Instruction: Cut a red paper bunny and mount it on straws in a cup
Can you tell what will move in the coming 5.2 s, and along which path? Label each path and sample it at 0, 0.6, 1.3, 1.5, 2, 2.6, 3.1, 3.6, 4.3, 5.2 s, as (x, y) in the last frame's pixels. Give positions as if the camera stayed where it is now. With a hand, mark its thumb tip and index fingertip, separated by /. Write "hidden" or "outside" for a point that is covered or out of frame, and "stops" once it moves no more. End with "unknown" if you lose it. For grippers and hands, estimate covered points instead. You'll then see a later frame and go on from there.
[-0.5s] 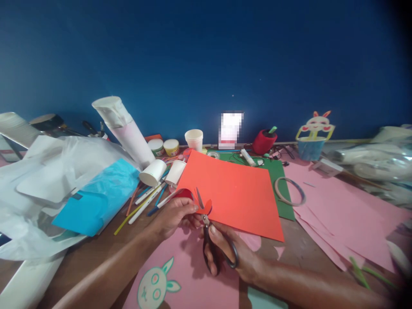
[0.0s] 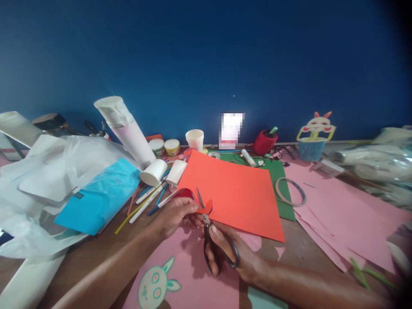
black-handled scissors: (209, 225) (208, 226) (209, 225) (209, 225) (209, 225) (213, 224) (216, 229) (214, 231) (211, 218) (210, 218)
right hand: (211, 225)/(203, 240) (208, 231)/(209, 246) (211, 227)/(204, 242) (211, 227)/(206, 243) (211, 225)/(207, 243) (216, 228)/(207, 237) (217, 234)/(213, 247) (215, 240)/(220, 252) (215, 218)/(211, 230) (214, 218)/(209, 229)

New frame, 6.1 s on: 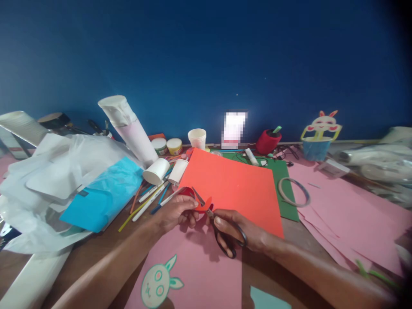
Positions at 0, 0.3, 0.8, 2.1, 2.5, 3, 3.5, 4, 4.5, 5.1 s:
black-handled scissors: (213, 217) (213, 217) (216, 220) (215, 217) (216, 218) (217, 217) (217, 217) (218, 217) (224, 219) (226, 215)
right hand: (216, 218)/(213, 231) (216, 217)/(214, 232) (216, 226)/(223, 238) (217, 218)/(216, 232) (217, 221)/(225, 236) (220, 222)/(223, 235) (219, 223)/(221, 233) (219, 224)/(223, 234) (225, 225)/(232, 239) (229, 227)/(236, 229)

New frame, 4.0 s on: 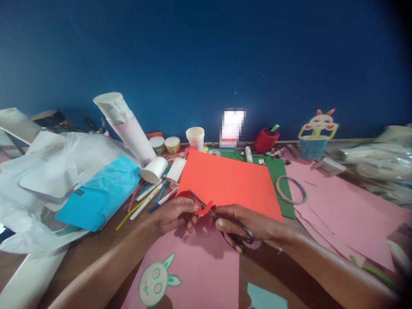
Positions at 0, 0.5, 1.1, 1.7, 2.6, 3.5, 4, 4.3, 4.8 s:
black-handled scissors: (215, 215) (221, 217) (224, 213) (217, 209) (216, 209) (216, 211) (217, 208) (219, 198) (217, 198)
left hand: (200, 207)/(196, 214) (200, 207)/(197, 216) (200, 204)/(198, 213) (201, 204)/(197, 211) (200, 205)/(198, 211) (199, 207)/(196, 213) (199, 208)/(195, 214) (201, 214)/(198, 217) (203, 225)/(200, 217)
right hand: (216, 222)/(220, 232) (222, 223)/(229, 237) (227, 225)/(233, 227) (221, 218)/(225, 223) (221, 219)/(214, 221) (223, 221)/(219, 223) (224, 219)/(217, 220) (221, 209)/(212, 201) (214, 209)/(214, 201)

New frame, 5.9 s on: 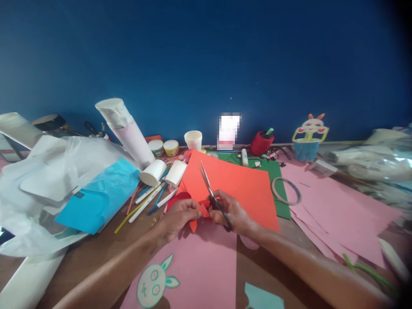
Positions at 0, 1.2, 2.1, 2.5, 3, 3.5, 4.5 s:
black-handled scissors: (213, 199) (207, 212) (207, 213) (208, 214) stops
left hand: (203, 212)/(200, 213) (191, 195)/(193, 197) unknown
right hand: (209, 216)/(210, 203) (205, 226)/(204, 218) (205, 227)/(206, 221) (207, 225)/(208, 221) (212, 227)/(212, 222) stops

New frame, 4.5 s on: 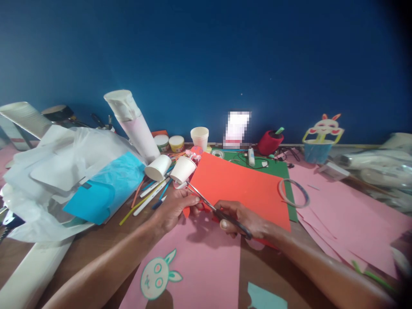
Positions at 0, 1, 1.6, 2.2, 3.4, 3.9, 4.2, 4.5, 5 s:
right hand: (218, 227)/(217, 221) (220, 224)/(216, 219) (218, 223)/(216, 219) (218, 225)/(217, 219) (218, 221)/(216, 219) (220, 220)/(216, 219) stops

